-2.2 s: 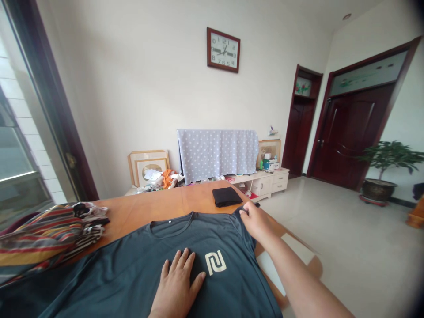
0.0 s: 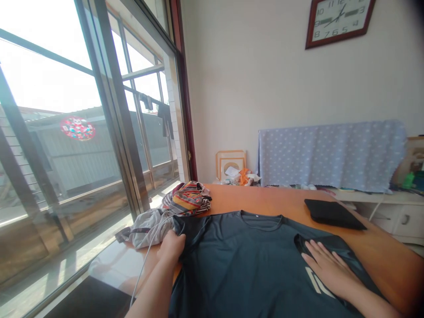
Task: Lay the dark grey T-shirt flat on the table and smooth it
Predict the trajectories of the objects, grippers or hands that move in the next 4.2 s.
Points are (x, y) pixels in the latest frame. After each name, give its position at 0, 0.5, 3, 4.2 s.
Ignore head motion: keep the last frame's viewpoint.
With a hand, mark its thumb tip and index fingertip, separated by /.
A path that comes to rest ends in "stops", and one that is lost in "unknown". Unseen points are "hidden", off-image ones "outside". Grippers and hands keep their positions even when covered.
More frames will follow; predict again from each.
dark grey T-shirt: (258, 272) (267, 272) (263, 248) (253, 235)
right hand: (306, 259)/(307, 244) (306, 258)/(307, 244) (292, 225)/(292, 223) (275, 226)/(275, 218)

